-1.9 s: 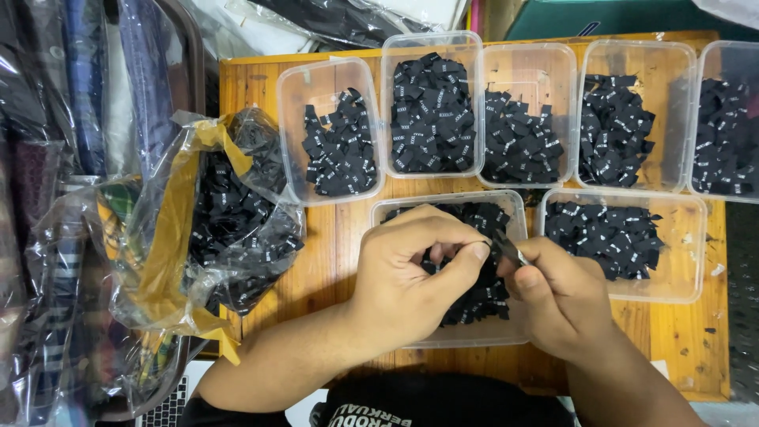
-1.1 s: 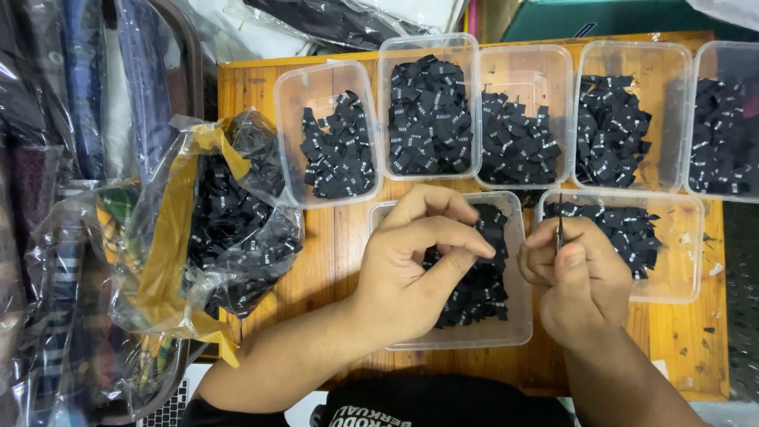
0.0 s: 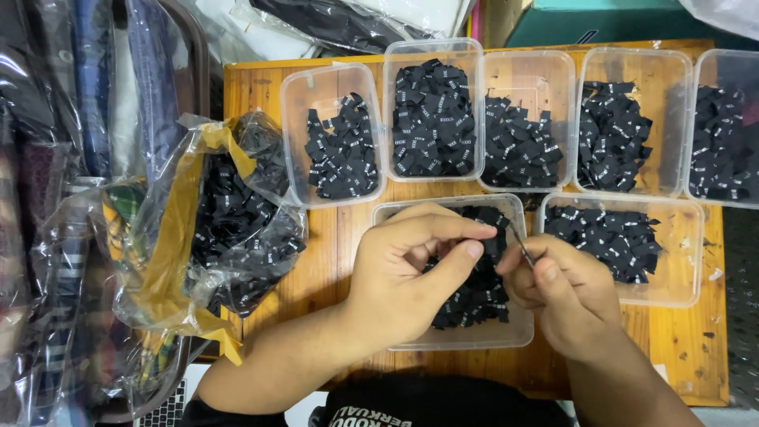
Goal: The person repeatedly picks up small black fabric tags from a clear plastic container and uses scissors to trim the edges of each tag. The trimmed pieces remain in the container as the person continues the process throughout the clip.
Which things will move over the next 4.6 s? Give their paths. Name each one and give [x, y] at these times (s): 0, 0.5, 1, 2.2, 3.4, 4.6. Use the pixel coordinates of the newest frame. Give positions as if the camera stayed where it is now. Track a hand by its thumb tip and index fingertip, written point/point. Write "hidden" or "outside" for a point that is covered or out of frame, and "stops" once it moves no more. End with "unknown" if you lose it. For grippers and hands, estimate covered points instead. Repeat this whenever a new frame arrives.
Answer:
black thread snips: [524, 250] [514, 258] [507, 259] [504, 257] [565, 239] [569, 230]
small black fabric tag: hidden [490, 240] [484, 232] [490, 240] [454, 206] hidden
left hand: [479, 245]/[490, 231] [479, 242]/[482, 232] [481, 244]/[470, 219] [486, 249]/[474, 222] [428, 197]/[453, 190] [403, 265]/[423, 271]
right hand: [540, 266]/[500, 271] [534, 267]/[499, 290] [527, 269]/[498, 293] [519, 273]/[501, 292] [581, 251]/[535, 263] [580, 245]/[540, 237]

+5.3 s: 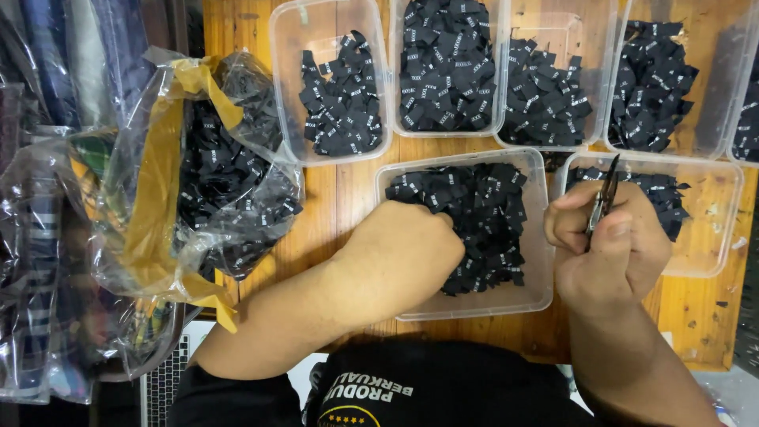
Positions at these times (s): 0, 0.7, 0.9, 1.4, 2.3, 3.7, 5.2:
black thread snips: [602, 202] [604, 203] [605, 204] [672, 181] [626, 202] [537, 224] [531, 234]
small black fabric tag: hidden hidden hidden hidden [512, 190] [523, 211] [526, 220]
left hand: [414, 247]/[419, 271] [473, 236]/[495, 240] [498, 227]/[516, 238] [458, 220]/[488, 224] [507, 199]/[504, 183] [511, 218]/[515, 206] [516, 229]/[518, 218]
right hand: [616, 219]/[566, 204] [616, 219]/[566, 205] [615, 228]/[564, 213] [638, 190]/[602, 182] [631, 220]/[571, 197] [554, 255]/[528, 269] [538, 255]/[517, 264]

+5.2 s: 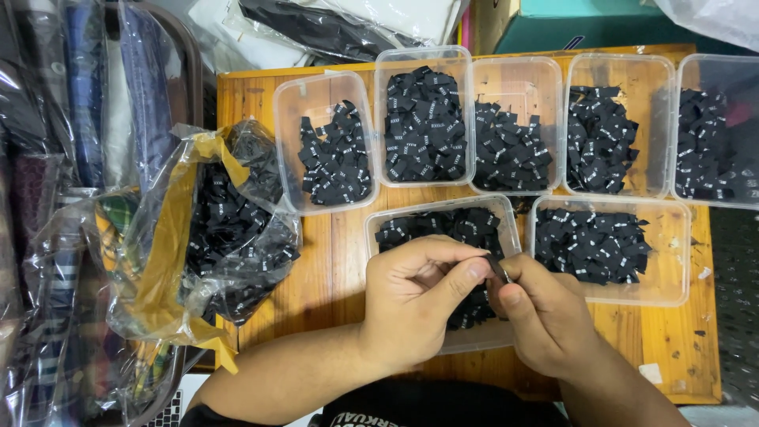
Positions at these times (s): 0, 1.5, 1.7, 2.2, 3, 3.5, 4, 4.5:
black thread snips: [500, 272] [562, 239] [552, 245] [522, 262] [501, 264] stops
left hand: [482, 267]/[483, 257] [501, 270]/[498, 258] [487, 263]/[479, 257] [480, 255]/[482, 236] [484, 263]/[484, 255] stops
right hand: [507, 290]/[493, 299] [526, 255]/[519, 269] [528, 264]/[502, 251] [538, 279]/[497, 288] [512, 284]/[497, 299] [510, 284]/[497, 300] stops

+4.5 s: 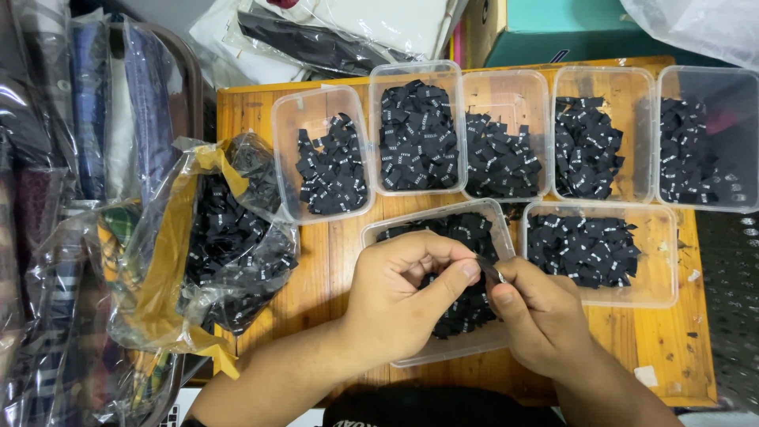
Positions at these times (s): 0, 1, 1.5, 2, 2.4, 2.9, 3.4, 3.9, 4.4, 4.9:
black thread snips: [491, 272] [494, 272] [492, 272] [490, 273] [492, 275] [492, 274] [490, 276] [491, 273] [565, 251] [562, 251]
small black fabric tag: [480, 260] [484, 262] [482, 262] [481, 262] [483, 265] [482, 265] [480, 268] [482, 267] [465, 248] [463, 253]
left hand: [474, 266]/[476, 262] [476, 265]/[478, 264] [478, 269]/[478, 262] [476, 267]/[477, 264] [478, 269]/[476, 265] [477, 267]/[477, 270] [472, 269]/[474, 276] [474, 268]/[478, 273] [459, 250]/[467, 233] [447, 254]/[471, 246]
right hand: [499, 289]/[490, 300] [502, 289]/[492, 302] [502, 286]/[489, 297] [500, 290]/[487, 301] [504, 291]/[490, 303] [501, 291]/[490, 301] [499, 291]/[486, 299] [504, 286]/[490, 300] [574, 267]/[537, 272] [574, 268]/[532, 268]

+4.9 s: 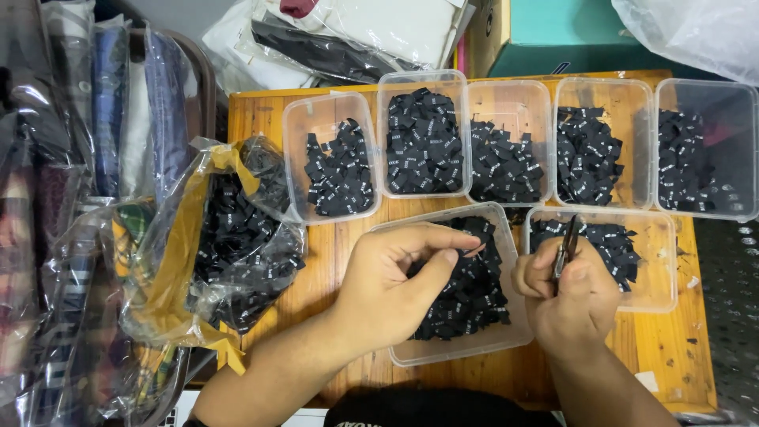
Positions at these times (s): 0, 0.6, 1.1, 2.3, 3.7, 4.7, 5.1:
black thread snips: [565, 250] [567, 249] [564, 248] [573, 246] [571, 252] [514, 276] [525, 275]
small black fabric tag: [470, 250] [427, 213] hidden hidden hidden hidden hidden
left hand: [454, 250]/[478, 244] [412, 221]/[422, 181] [314, 185]/[339, 162] [382, 254]/[399, 249] [427, 284]/[441, 294] [455, 294]/[461, 296] [452, 301]/[460, 302]
right hand: [576, 266]/[535, 268] [576, 262]/[539, 264] [577, 258]/[541, 257] [588, 256]/[546, 253] [579, 268]/[546, 253] [488, 286]/[479, 262] [488, 289]/[482, 290]

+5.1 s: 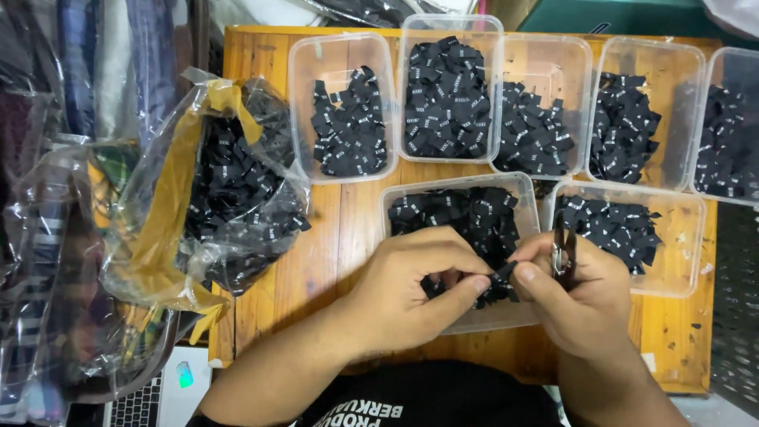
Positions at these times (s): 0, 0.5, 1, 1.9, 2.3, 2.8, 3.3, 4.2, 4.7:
black thread snips: [562, 253] [527, 250] [485, 256] [476, 263] [476, 262] [477, 264] [476, 266] [525, 243] [485, 255]
small black fabric tag: [502, 274] [473, 251] [465, 241] [462, 252] [463, 252] [463, 254] [463, 256] [461, 238] [465, 246]
left hand: [486, 278]/[494, 279] [471, 252]/[474, 258] [458, 244]/[463, 238] [458, 253]/[461, 259] [461, 256]/[461, 262] [460, 257]/[462, 262] [459, 259]/[461, 264] [457, 251]/[464, 219] [457, 255]/[462, 243]
right hand: [519, 266]/[511, 267] [546, 269]/[495, 257] [497, 270]/[488, 291] [486, 279]/[476, 288] [487, 278]/[477, 288] [487, 281]/[477, 292] [485, 281]/[475, 291] [534, 262]/[511, 280] [499, 270]/[488, 292]

